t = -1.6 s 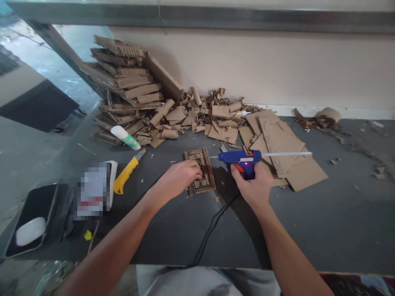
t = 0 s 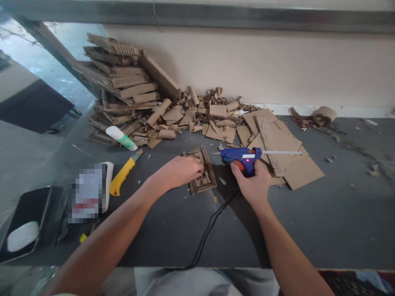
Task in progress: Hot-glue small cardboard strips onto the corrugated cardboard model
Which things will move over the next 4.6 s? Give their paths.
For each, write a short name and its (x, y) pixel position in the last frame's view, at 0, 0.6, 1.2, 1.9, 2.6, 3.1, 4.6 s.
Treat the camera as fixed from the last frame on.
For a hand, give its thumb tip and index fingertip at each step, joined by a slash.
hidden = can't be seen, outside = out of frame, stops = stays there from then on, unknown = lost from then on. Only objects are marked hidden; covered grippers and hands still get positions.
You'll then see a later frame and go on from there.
corrugated cardboard model: (201, 170) (201, 170) (198, 166) (197, 165) (197, 166) (196, 167) (203, 182)
left hand: (201, 173)/(199, 176) (202, 173)/(200, 176) (199, 169)/(198, 174) (198, 169)/(197, 174) (194, 170)/(195, 167) (194, 178)/(194, 168) (198, 196)/(208, 164)

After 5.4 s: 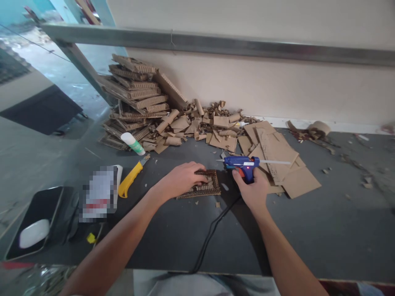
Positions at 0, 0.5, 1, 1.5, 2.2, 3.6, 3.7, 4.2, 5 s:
blue hot glue gun: (243, 164) (233, 172) (222, 177) (219, 177) (218, 176) (269, 196) (268, 197) (267, 194) (223, 196)
corrugated cardboard model: (201, 183) (199, 185) (199, 186) (198, 186) (197, 186) (162, 55) (140, 31) (139, 60) (130, 56)
left hand: (199, 181)/(206, 183) (201, 181)/(204, 183) (201, 181)/(204, 182) (199, 183)/(201, 179) (201, 183)/(202, 179) (168, 97)/(148, 55) (155, 64)/(123, 22) (145, 69)/(124, 52) (233, 179)/(235, 168)
right hand: (235, 171)/(244, 179) (235, 179)/(241, 182) (231, 182)/(231, 174) (230, 182)/(228, 172) (233, 182)/(228, 172) (256, 198)/(263, 204) (256, 198)/(263, 204) (255, 198)/(262, 203) (223, 210)/(218, 199)

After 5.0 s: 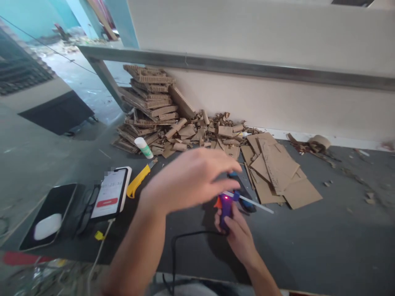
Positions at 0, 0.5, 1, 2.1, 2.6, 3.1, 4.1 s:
blue hot glue gun: (227, 200) hidden hidden (183, 165) stops
square creased cardboard sheet: (280, 165) (280, 165) (280, 165) (280, 165) (282, 174) (285, 184) (213, 208)
long narrow cardboard strip: (270, 165) (270, 165) (270, 165) (314, 170) (322, 171) stops
left hand: (239, 182)/(240, 173) (266, 244)/(258, 241) (208, 175)/(211, 165) (179, 156)/(183, 157) (212, 210)/(205, 217) (197, 213)/(206, 219) (195, 220)/(201, 205)

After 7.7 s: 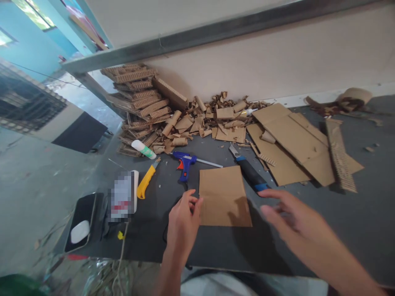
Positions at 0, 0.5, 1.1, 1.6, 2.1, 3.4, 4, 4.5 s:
square creased cardboard sheet: (223, 196) (219, 194) (227, 200) (226, 174) (227, 177) (224, 170) stops
black and blue utility knife: (249, 172) (249, 172) (249, 163) (239, 185) (238, 185) (233, 184) (236, 186) (236, 190)
left hand: (198, 200)/(196, 193) (206, 196)/(204, 189) (215, 185)/(213, 182) (215, 169)/(214, 166) (220, 174)/(219, 170) (219, 174)/(215, 178) (222, 173)/(218, 179) (222, 174)/(218, 178)
right hand: (267, 210)/(264, 199) (246, 206)/(248, 199) (251, 173)/(254, 164) (244, 202)/(240, 194) (240, 201)/(237, 193) (234, 199)/(236, 190) (238, 201)/(239, 194) (239, 205)/(238, 201)

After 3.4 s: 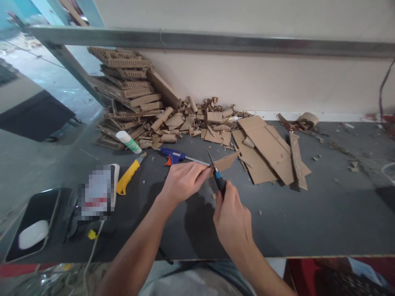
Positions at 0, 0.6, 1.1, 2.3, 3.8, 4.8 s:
left hand: (209, 169)/(205, 174) (212, 169)/(207, 174) (212, 170)/(207, 174) (217, 177)/(214, 181) (210, 167)/(202, 170) (209, 166)/(200, 171)
right hand: (220, 192)/(221, 185) (223, 195)/(224, 189) (224, 198)/(223, 195) (226, 197)/(224, 191) (220, 192)/(220, 194) (221, 195)/(222, 197)

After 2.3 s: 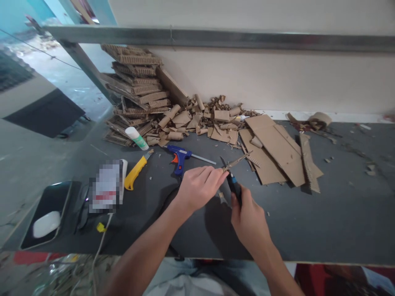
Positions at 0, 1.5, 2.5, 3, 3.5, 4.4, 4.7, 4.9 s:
square creased cardboard sheet: (227, 168) (222, 164) (220, 162) (221, 162) (219, 161) (215, 160) (211, 160) (211, 159)
black and blue utility knife: (233, 183) (226, 178) (227, 181) (227, 181) (223, 183) (227, 186) (225, 184) (222, 182)
left hand: (227, 175)/(223, 179) (218, 164)/(210, 168) (218, 163)/(209, 169) (217, 162)/(209, 169) (216, 162)/(208, 166) (217, 150)/(211, 150) (210, 146)/(205, 146) (205, 145)/(201, 143)
right hand: (234, 196)/(232, 189) (227, 191)/(227, 193) (229, 194)/(229, 196) (226, 193)/(228, 198) (224, 196)/(228, 201) (230, 199)/(233, 205) (229, 197)/(231, 202) (226, 195)/(229, 200)

